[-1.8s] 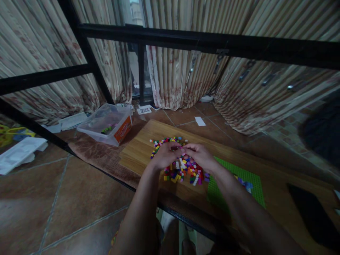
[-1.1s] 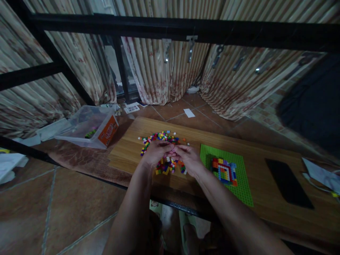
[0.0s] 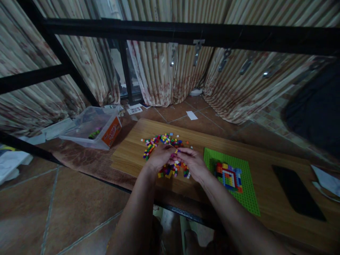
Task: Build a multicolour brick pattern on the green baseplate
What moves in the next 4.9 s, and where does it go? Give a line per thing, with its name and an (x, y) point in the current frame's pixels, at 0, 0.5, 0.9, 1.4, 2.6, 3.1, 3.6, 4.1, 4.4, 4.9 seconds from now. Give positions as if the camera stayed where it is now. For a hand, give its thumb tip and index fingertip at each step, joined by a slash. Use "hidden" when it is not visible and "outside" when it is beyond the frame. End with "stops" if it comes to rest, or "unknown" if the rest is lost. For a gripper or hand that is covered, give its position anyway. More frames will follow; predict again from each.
small pink brick: hidden hidden hidden hidden (181, 149) (230, 150) (239, 167) (236, 170) (241, 170) (238, 169)
left hand: (179, 149)/(178, 152) (181, 150)/(179, 153) (180, 149)/(176, 153) (172, 150)/(172, 154) (180, 150)/(177, 152) (168, 150)/(168, 149) (172, 147)/(169, 149) (175, 147)/(171, 147) stops
right hand: (177, 153)/(177, 150) (177, 153)/(177, 152) (177, 153)/(177, 151) (178, 159)/(175, 155) (179, 147)/(180, 152) (227, 152)/(227, 150) (244, 170)/(239, 169) (237, 173)/(231, 171) (240, 172)/(238, 167) (234, 171)/(232, 166)

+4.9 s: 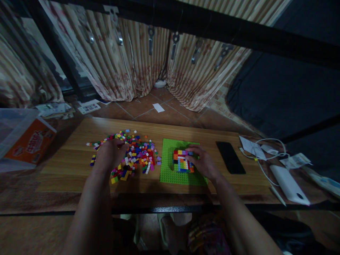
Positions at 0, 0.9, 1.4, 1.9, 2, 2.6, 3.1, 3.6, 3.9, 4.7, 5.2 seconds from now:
small magenta brick: hidden hidden hidden (151, 166) (153, 163) (163, 153) (162, 151) (189, 150) (188, 153) stops
left hand: (127, 145)/(125, 148) (125, 146)/(125, 149) (125, 147)/(127, 149) (127, 147)/(128, 152) (127, 146)/(128, 150) (158, 150)/(161, 152) (165, 152)/(164, 150) (170, 153)/(168, 151) (174, 158)/(173, 157) (185, 162)/(187, 154) (186, 164)/(187, 157)
right hand: (186, 156)/(185, 152) (192, 150)/(192, 145) (155, 170)/(151, 171) (155, 167)/(150, 165) (157, 164)/(152, 159) (165, 157)/(161, 154) (163, 157)/(158, 152) (188, 154)/(186, 151) (189, 156)/(188, 153) stops

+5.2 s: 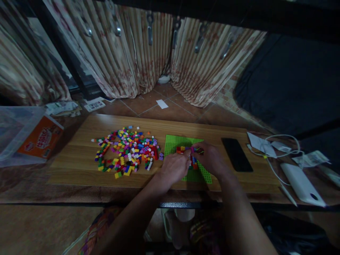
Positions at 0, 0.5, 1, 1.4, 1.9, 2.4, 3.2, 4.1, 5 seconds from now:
left hand: (189, 160)/(190, 154) (188, 162)/(189, 152) (187, 163)/(188, 155) (187, 163)/(189, 156) (187, 163)/(188, 156) (185, 161)/(186, 154) (145, 137)/(145, 133) (151, 140)/(151, 137) (172, 157)/(175, 153)
right hand: (194, 153)/(192, 149) (193, 154)/(191, 150) (193, 147)/(191, 150) (192, 147)/(189, 149) (192, 148)/(188, 150) (191, 148)/(188, 150) (166, 158)/(162, 158) (158, 162)/(154, 161) (178, 147)/(177, 146)

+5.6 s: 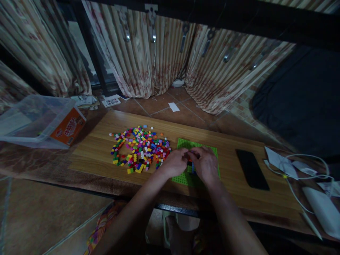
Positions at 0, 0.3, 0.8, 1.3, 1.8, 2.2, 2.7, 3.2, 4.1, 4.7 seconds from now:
small light blue brick: hidden hidden hidden hidden hidden hidden hidden (174, 149) (191, 152) (191, 152)
left hand: (186, 159)/(194, 157) (177, 154)/(182, 152) (154, 150)/(160, 146) (156, 149)/(157, 147) (155, 150)/(158, 148) (158, 150)/(161, 149) (158, 151)/(161, 149) (174, 149)/(175, 148) (183, 158)/(187, 152) (185, 161)/(190, 153)
right hand: (190, 151)/(190, 153) (184, 154)/(184, 155) (167, 163)/(164, 165) (167, 164)/(165, 165) (170, 162)/(167, 164) (171, 161)/(169, 164) (171, 161)/(170, 164) (176, 154)/(175, 149) (192, 154)/(191, 152) (192, 154)/(191, 152)

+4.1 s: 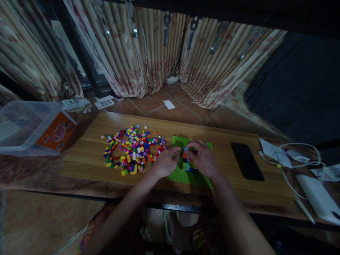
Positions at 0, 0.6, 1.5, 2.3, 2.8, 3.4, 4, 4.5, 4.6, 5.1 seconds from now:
left hand: (178, 156)/(182, 149) (180, 159)/(184, 150) (181, 160)/(184, 150) (183, 159)/(186, 152) (183, 162)/(185, 153) (184, 165)/(185, 154) (188, 164)/(187, 157) (186, 149)/(189, 152) stops
right hand: (187, 151)/(186, 149) (187, 151)/(186, 149) (190, 149)/(189, 146) (184, 147)/(184, 150) (184, 148)/(184, 151) (184, 148)/(184, 152) (184, 149)/(185, 151) (202, 149)/(198, 152) (203, 151)/(197, 153) (198, 148)/(195, 150)

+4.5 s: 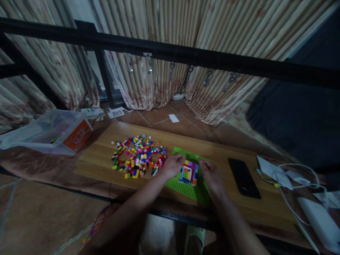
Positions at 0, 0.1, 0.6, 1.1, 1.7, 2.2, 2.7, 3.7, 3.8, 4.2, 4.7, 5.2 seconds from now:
blue and yellow brick piece: hidden hidden hidden hidden hidden hidden hidden (170, 154) (169, 154) (159, 148) (164, 151) (170, 155)
left hand: (184, 159)/(187, 163) (184, 159)/(187, 163) (184, 159)/(186, 161) (182, 156)/(183, 160) (145, 139)/(147, 139) (135, 137)/(139, 139) (149, 145)/(149, 152) (174, 154)/(171, 160) (172, 153)/(169, 158) (159, 149)/(159, 153) (164, 153)/(163, 156) (172, 154)/(169, 159)
right hand: (199, 161)/(196, 163) (199, 162)/(194, 165) (195, 160)/(192, 162) (199, 159)/(197, 160) (158, 186)/(154, 182) (135, 180)/(135, 173) (152, 161)/(155, 156) (174, 154)/(173, 158) (173, 155)/(172, 158) (162, 169)/(159, 170) (169, 156)/(167, 160) (169, 157)/(169, 165)

